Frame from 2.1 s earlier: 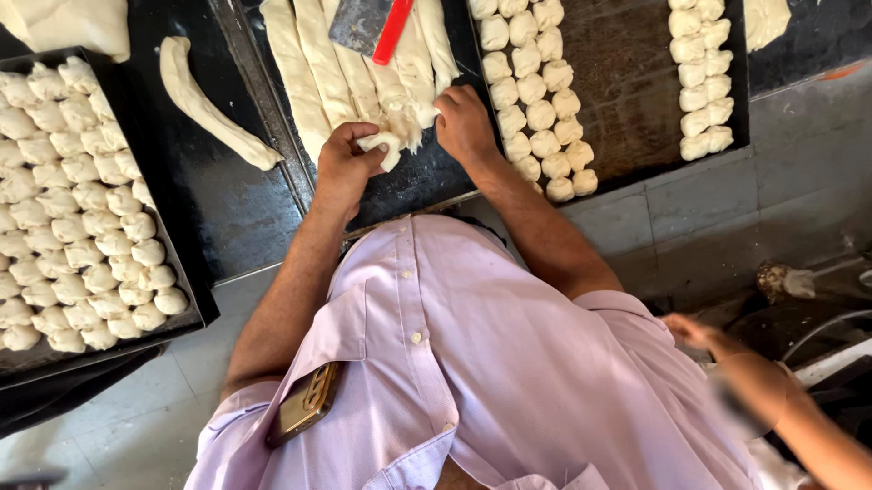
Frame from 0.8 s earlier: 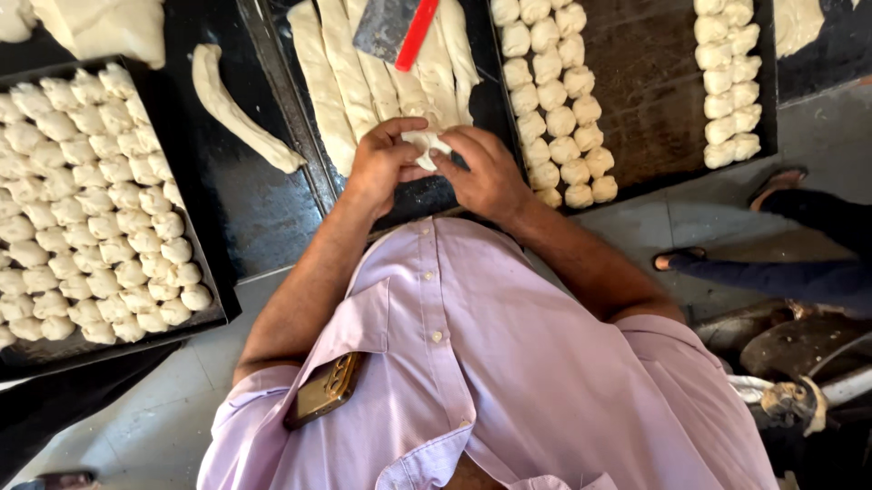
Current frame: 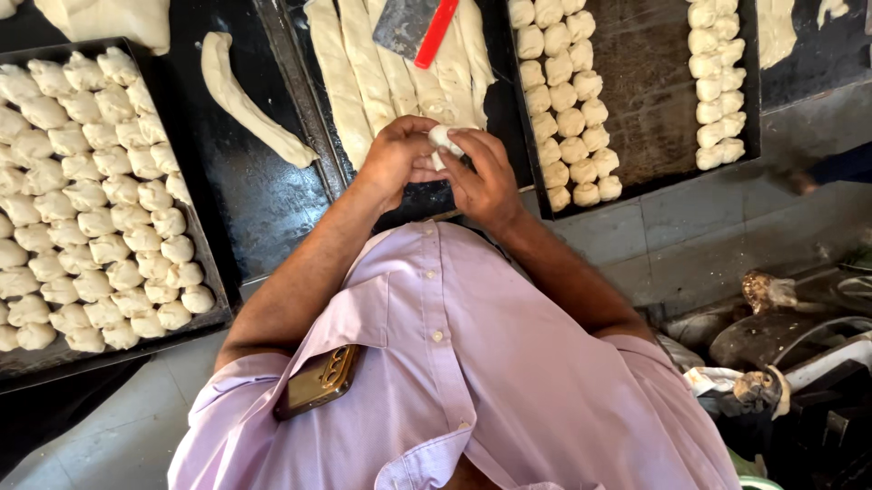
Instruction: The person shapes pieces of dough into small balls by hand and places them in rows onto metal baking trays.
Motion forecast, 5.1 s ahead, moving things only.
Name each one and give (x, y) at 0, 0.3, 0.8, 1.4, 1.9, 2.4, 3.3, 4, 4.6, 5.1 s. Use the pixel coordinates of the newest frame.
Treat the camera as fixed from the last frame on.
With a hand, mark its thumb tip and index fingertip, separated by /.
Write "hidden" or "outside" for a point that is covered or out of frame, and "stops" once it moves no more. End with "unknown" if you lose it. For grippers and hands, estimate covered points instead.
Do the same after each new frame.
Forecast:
long flat dough strip: (338, 79) (338, 79) (338, 79) (338, 79) (319, 78) (330, 107) (479, 168) (490, 164) (459, 160) (460, 153)
small dough piece: (444, 142) (478, 133) outside outside stops
left hand: (430, 142)/(436, 129) (435, 145)/(443, 118) (401, 134)/(400, 119) (383, 144)/(383, 132) (328, 153)/(327, 147) (353, 143)/(304, 114) (454, 193)/(433, 179) (437, 196)/(420, 179) (366, 210)/(349, 197) (341, 200)/(338, 192)
right hand: (444, 166)/(440, 149) (454, 146)/(461, 118) outside (427, 125)/(429, 84) (291, 17)/outside (314, 112)/(306, 66) (550, 168)/(539, 147) (506, 183)/(490, 159) (409, 218)/(384, 194) (380, 215)/(351, 202)

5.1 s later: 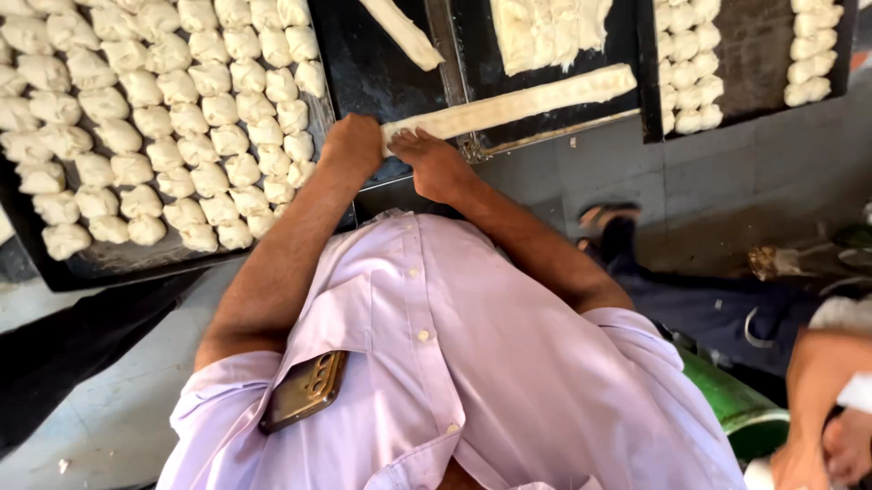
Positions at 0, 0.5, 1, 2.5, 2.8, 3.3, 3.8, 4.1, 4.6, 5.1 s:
metal dough scraper with red handle: outside outside outside (573, 101) (606, 93) (621, 72) outside stops
long flat dough strip: (504, 108) (487, 113) (479, 119) hidden hidden hidden hidden hidden hidden hidden
small dough piece: hidden hidden hidden hidden (328, 158) (373, 139) (420, 119) (456, 110) (444, 96) (496, 85)
left hand: (371, 145)/(367, 137) (360, 128)/(345, 118) (353, 118)/(349, 113) (403, 117)/(392, 110) (405, 119)/(393, 114) (342, 150)/(333, 134) (427, 119)/(415, 103) (462, 114)/(465, 90) (459, 92)/(441, 84) (502, 88)/(501, 67)
right hand: (417, 163)/(388, 146) outside outside (575, 103)/(588, 75) (601, 95)/(613, 68) (621, 57)/(650, 21) (551, 66)/(553, 48) (522, 62)/(512, 53) (538, 44)/(545, 30) (532, 79)/(536, 53)

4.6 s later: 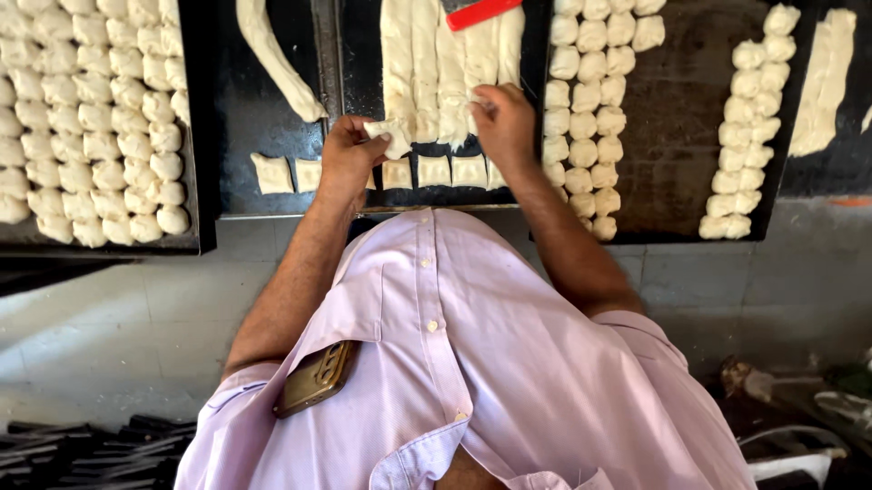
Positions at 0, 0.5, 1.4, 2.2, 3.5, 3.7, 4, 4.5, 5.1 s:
small dough piece: (390, 136) (429, 134) (423, 136) (427, 131) (557, 111) (717, 59) (655, 73) stops
small dough piece: (272, 173) (272, 173) (272, 173) (272, 173) (272, 173) (272, 173) (306, 180) (329, 143) (403, 126)
left hand: (387, 137)/(374, 126) (427, 140)/(429, 120) (437, 140)/(439, 121) (424, 139)/(411, 144) (412, 120)/(422, 108) (360, 126)/(361, 111) (299, 156)/(282, 138) (329, 152)/(313, 147) (411, 134)/(402, 116)
right hand: (472, 106)/(479, 94) (442, 138)/(446, 115) (443, 131)/(436, 110) (592, 123)/(535, 157) (543, 127)/(575, 93) (711, 73)/(729, 70) (699, 67)/(698, 78) (518, 125)/(525, 115) (438, 139)/(432, 125)

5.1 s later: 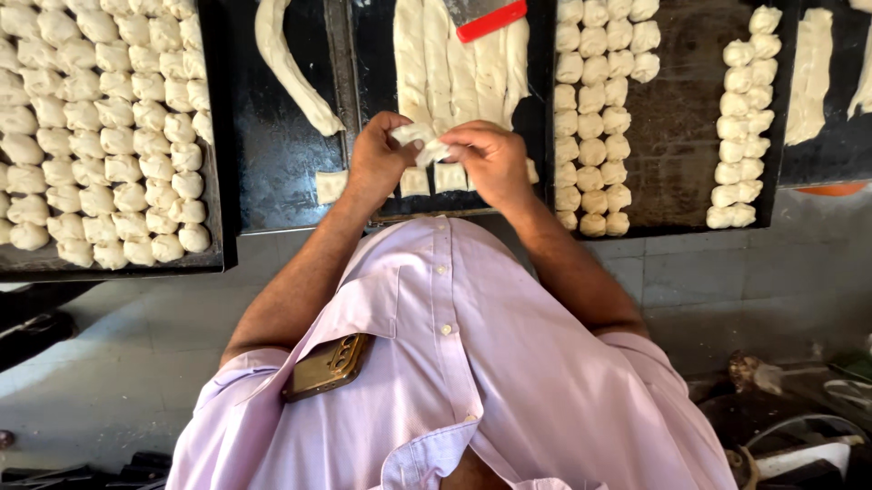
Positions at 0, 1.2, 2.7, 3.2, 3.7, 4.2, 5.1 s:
small dough piece: (420, 140) (442, 148) (483, 151) (689, 94) (632, 95) stops
small dough piece: (331, 186) (331, 186) (331, 186) (342, 188) (352, 189) (402, 150) (419, 144)
left hand: (421, 146)/(411, 130) (450, 170)/(441, 129) (464, 155)/(478, 146) (399, 148)/(399, 141) (361, 190)/(344, 174) (404, 163)/(400, 134) (424, 147)/(428, 129)
right hand: (450, 150)/(444, 138) (441, 147)/(447, 139) (483, 166)/(495, 140) (714, 89)/(704, 94) (582, 134)/(583, 127) (499, 102)/(492, 93) (432, 158)/(434, 138)

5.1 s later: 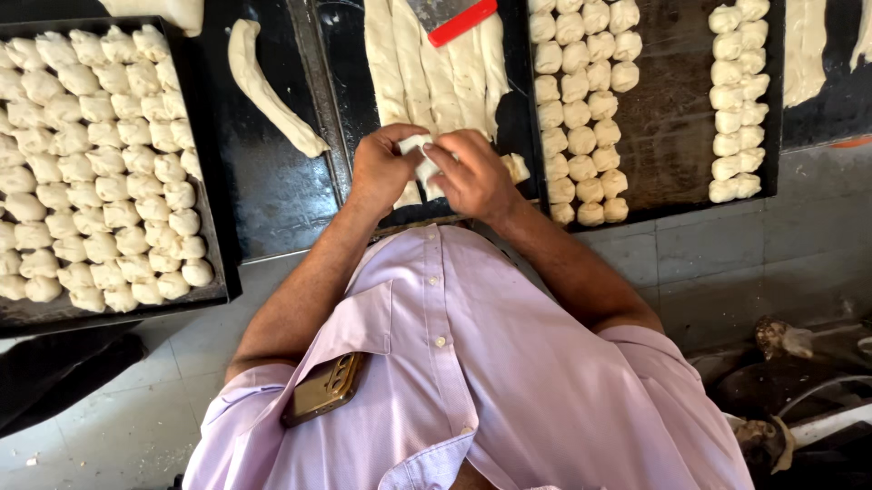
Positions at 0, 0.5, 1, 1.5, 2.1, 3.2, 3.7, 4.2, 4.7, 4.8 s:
small dough piece: (418, 152) (420, 146) (419, 148) (511, 125) (632, 99) stops
small dough piece: (389, 195) (389, 195) (389, 195) (389, 195) (381, 184) (449, 145) (448, 155) (480, 149) (729, 109) (696, 112)
small dough piece: (407, 195) (407, 195) (407, 195) (407, 195) (407, 195) (407, 195) (407, 195) (407, 195) (427, 180) (417, 180)
left hand: (423, 154)/(426, 135) (431, 154)/(427, 130) (410, 150)/(417, 134) (417, 143)/(423, 135) (383, 193)/(374, 182) (453, 156)/(456, 134) (453, 154)/(451, 138) (464, 152)/(471, 142) (440, 174)/(424, 156) (435, 180)/(418, 159)
right hand: (432, 166)/(432, 148) (438, 148)/(436, 130) (429, 173)/(428, 151) (509, 140)/(524, 110) (705, 83)/(702, 88) (460, 151)/(470, 133) (466, 154)/(464, 146) (477, 165)/(485, 134) (736, 116)/(756, 114) (713, 111)/(717, 114)

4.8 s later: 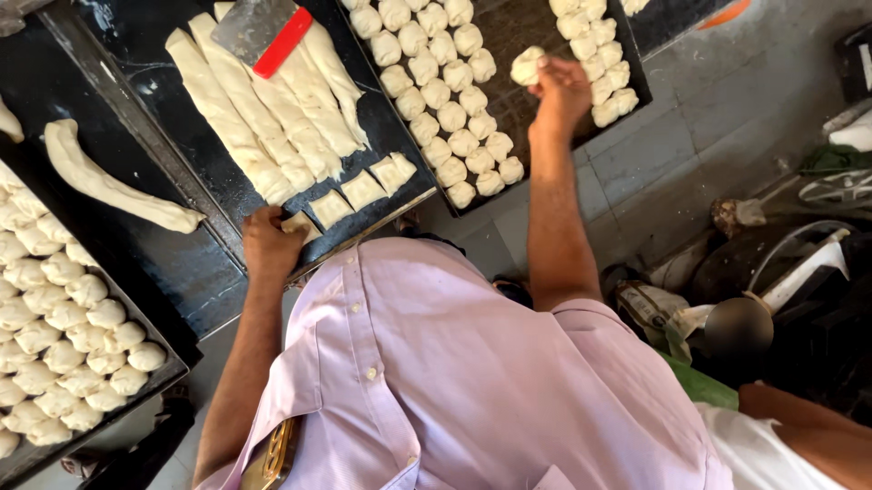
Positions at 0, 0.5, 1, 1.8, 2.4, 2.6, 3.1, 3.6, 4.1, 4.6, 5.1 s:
curved dough strip: (109, 191) (109, 191) (111, 172) (94, 198) stops
small dough piece: (527, 65) (465, 112) stops
small dough piece: (300, 227) (247, 232) (207, 260) (190, 252) (185, 241) (193, 243) (209, 259) (212, 248) (220, 242) (302, 214) (450, 147)
small dough piece: (330, 208) (330, 208) (330, 208) (330, 208) (330, 208) (330, 208) (330, 208) (330, 208) (330, 208) (330, 208) (291, 246)
left hand: (306, 226)/(280, 213) (242, 231)/(231, 228) (196, 259)/(188, 260) (177, 255)/(170, 249) (182, 245)/(169, 234) (193, 247)/(180, 237) (210, 261)/(201, 241) (215, 257)/(199, 238) (220, 244)/(221, 222) (244, 240)/(247, 235) (279, 260)/(263, 253)
right hand: (542, 59)/(548, 59) (325, 112)/(321, 107) (149, 185)/(140, 184) (225, 224)/(214, 220) (273, 263)/(241, 243) (222, 267)/(202, 254) (201, 256)/(191, 247) (219, 240)/(213, 219) (223, 273)/(197, 260) (303, 223)/(295, 199) (491, 127)/(494, 126)

